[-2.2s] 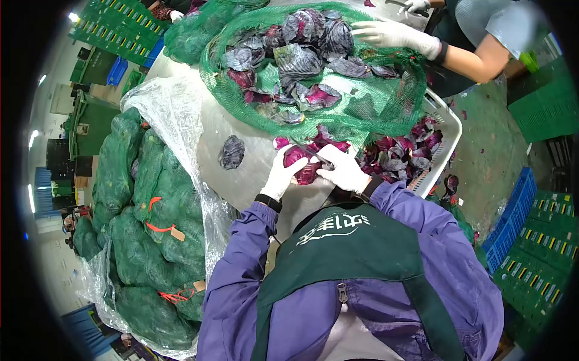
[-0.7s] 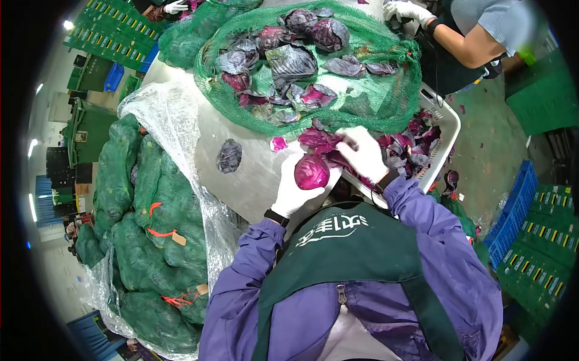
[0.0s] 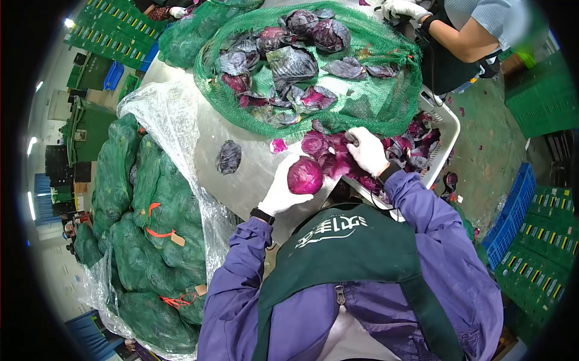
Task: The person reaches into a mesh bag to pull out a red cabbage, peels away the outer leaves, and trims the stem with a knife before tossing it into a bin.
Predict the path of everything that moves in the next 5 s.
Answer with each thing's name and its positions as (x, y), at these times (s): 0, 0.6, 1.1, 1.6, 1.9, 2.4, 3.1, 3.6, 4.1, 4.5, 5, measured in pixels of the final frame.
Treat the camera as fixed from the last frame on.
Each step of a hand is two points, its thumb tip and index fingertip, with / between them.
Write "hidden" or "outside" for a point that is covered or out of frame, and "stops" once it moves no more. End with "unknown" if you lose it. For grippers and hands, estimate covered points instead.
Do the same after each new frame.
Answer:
red cabbage: (305, 176) (282, 175) (299, 163) (322, 91) (349, 5) outside stops
red cabbage: (291, 66) (291, 66) (291, 66) (291, 66) (291, 66) (297, 69) (324, 154) (322, 156) (314, 149) (294, 160) (326, 154)
curved knife: hidden (336, 131) (322, 139) (349, 114) (363, 33) (330, 58) (355, 154) hidden hidden hidden (353, 145)
large gray cabbage leaf: hidden hidden hidden hidden hidden hidden hidden hidden (328, 140) (384, 114) (413, 151)
left hand: (310, 199)/(296, 158) (262, 174)/(278, 163) (301, 173)/(299, 149) (273, 124)/(298, 129) (237, 99)/(243, 95) (286, 69)/(290, 51) (335, 167)/(327, 149) (334, 169)/(321, 154) (311, 155)/(312, 154) (260, 157)/(292, 142) (321, 158)/(311, 134)
right hand: (348, 145)/(348, 137) (373, 141)/(373, 131) (317, 162)/(320, 136) (349, 83)/(334, 92) (374, 5)/(364, 9) (319, 61)/(322, 62) (356, 168)/(352, 159) (349, 162)/(350, 160) (347, 154)/(347, 157) (402, 141)/(403, 141) (346, 148)/(341, 137)

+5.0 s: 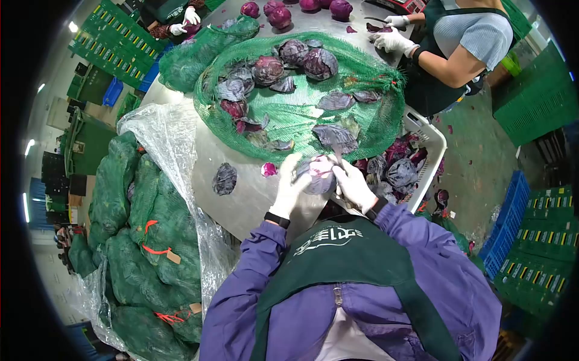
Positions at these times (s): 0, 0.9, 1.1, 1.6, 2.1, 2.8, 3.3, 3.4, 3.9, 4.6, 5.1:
red cabbage: (315, 174) (314, 176) (316, 177) (300, 185) (307, 173) (318, 173) (306, 189) (307, 189) (313, 183) (307, 193) (306, 180)
curved knife: (339, 165) (324, 160) (320, 159) (318, 162) (314, 165) (331, 134) (392, 144) (403, 146) (316, 173) stops
left hand: (310, 178)/(302, 157) (328, 188)/(299, 161) (328, 187)/(305, 162) (306, 196)/(282, 173) (320, 187)/(294, 159) (326, 187)/(306, 156) (315, 204)/(295, 172) (315, 205)/(298, 171) (325, 198)/(298, 167) (317, 213)/(296, 173) (318, 196)/(293, 167)
right hand: (333, 168)/(328, 159) (326, 174)/(328, 159) (324, 172)/(326, 163) (384, 170)/(386, 168) (320, 176)/(318, 157) (332, 147)/(333, 143) (383, 151)/(393, 146) (388, 153)/(402, 147) (322, 183)/(322, 166) (379, 167)/(385, 160) (313, 181)/(315, 162)

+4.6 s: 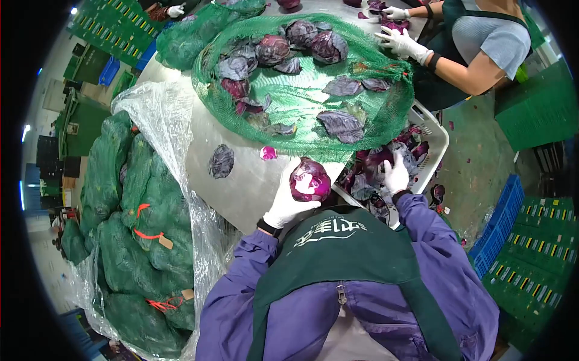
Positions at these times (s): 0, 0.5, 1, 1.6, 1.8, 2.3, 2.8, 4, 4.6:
red cabbage: (309, 182) (308, 168) (308, 161) (319, 185) (320, 183) (324, 179) (309, 190) (275, 173) (333, 84)
curved knife: (317, 162) (315, 162) (312, 148) (329, 141) (334, 139) (334, 141) (340, 149) (379, 134) (351, 105)
left hand: (320, 204)/(299, 160) (320, 185)/(295, 153) (315, 181)/(298, 146) (316, 203)/(307, 157) (315, 202)/(309, 156) (314, 203)/(317, 160) (316, 201)/(304, 174) (257, 169)/(282, 163) (283, 132)/(279, 119)
right hand: (384, 159)/(390, 152) (317, 170)/(320, 150) (314, 150)/(319, 148) (317, 178)/(316, 166) (334, 145)/(338, 146) (329, 153)/(331, 152) (331, 161)/(338, 153) (367, 152)/(363, 147) (353, 79)/(342, 88)

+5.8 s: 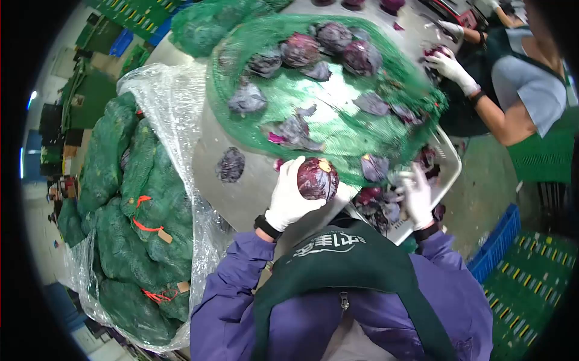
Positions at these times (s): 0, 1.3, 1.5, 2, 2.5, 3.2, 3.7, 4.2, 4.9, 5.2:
red cabbage: (317, 179) (324, 210) (328, 214) (309, 204) (317, 199) (309, 215) (310, 209) (300, 208) (301, 208) (305, 212)
curved knife: hidden (327, 199) (344, 169) (333, 177) (320, 187) (365, 144) (321, 184) (321, 181) (321, 178) (352, 151)
purple cabbage leaf: hidden hidden (337, 195) (391, 157) (400, 154) stops
left hand: (322, 201)/(302, 158) (332, 221)/(313, 192) (330, 224)/(317, 195) (312, 204)/(290, 186) (321, 195)/(304, 177) (312, 222)/(286, 203) (314, 207)/(294, 190) (304, 207)/(280, 191) (303, 207)/(285, 190) (295, 215)/(283, 201)
right hand: (405, 179)/(412, 162) (332, 208)/(335, 185) (347, 182)/(348, 178) (361, 181)/(372, 157) (328, 196)/(335, 176) (358, 157)/(367, 149) (324, 196)/(326, 184) (355, 179)/(358, 160) (321, 187)/(324, 182) (341, 167)/(346, 163)

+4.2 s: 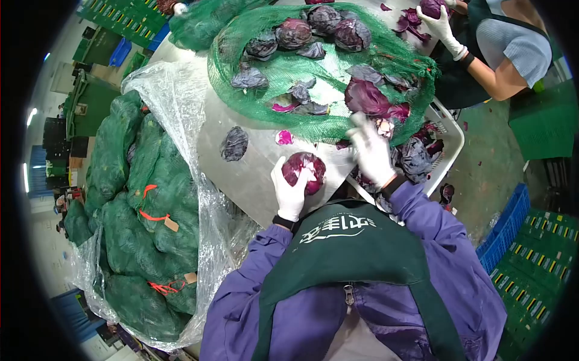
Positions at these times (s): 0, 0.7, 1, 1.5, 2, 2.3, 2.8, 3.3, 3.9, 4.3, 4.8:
red cabbage: (303, 172) (304, 172) (310, 178) (331, 168) (340, 162) (344, 168) (339, 166) (342, 165) (308, 181) (316, 174) (317, 173)
curved knife: (322, 147) (322, 144) (351, 118) (339, 157) (349, 147) (361, 144) (347, 153) (353, 139) (335, 135) (334, 158) (326, 160)
left hand: (306, 172)/(283, 159) (306, 172)/(288, 157) (298, 183)/(287, 172) (334, 166)/(318, 150) (353, 165)/(335, 147) (359, 172)/(343, 155) (348, 164)/(332, 149) (353, 163)/(339, 149) (302, 186)/(284, 168) (315, 166)/(294, 157) (314, 161)/(297, 156)
right hand: (355, 137)/(356, 120) (323, 153)/(326, 148) (342, 134)/(347, 132) (345, 174)/(352, 149) (354, 161)/(356, 153) (361, 158)/(360, 159) (353, 167)/(358, 154) (356, 157)/(360, 157) (333, 148)/(340, 144) (334, 169)/(339, 149) (332, 172)/(335, 152)

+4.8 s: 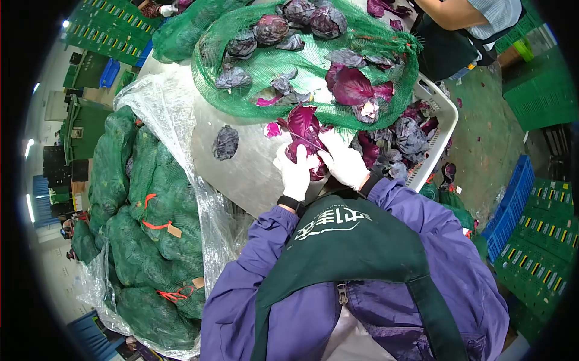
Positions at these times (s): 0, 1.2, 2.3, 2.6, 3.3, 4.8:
red cabbage: (307, 159) (286, 167) (306, 138) (297, 142) (292, 154) (277, 170)
curved knife: (313, 144) hidden (317, 111) (350, 102) (334, 109) (307, 132)
left hand: (302, 147)/(285, 144) (301, 174)/(269, 153) (320, 152)/(301, 122) (308, 150)/(291, 122) (300, 171)/(283, 138) (284, 175)/(260, 157)
right hand: (320, 155)/(322, 136) (341, 127)/(345, 108) (320, 132)/(321, 130) (348, 119)/(353, 117) (331, 120)/(335, 114) (302, 147)/(308, 121)

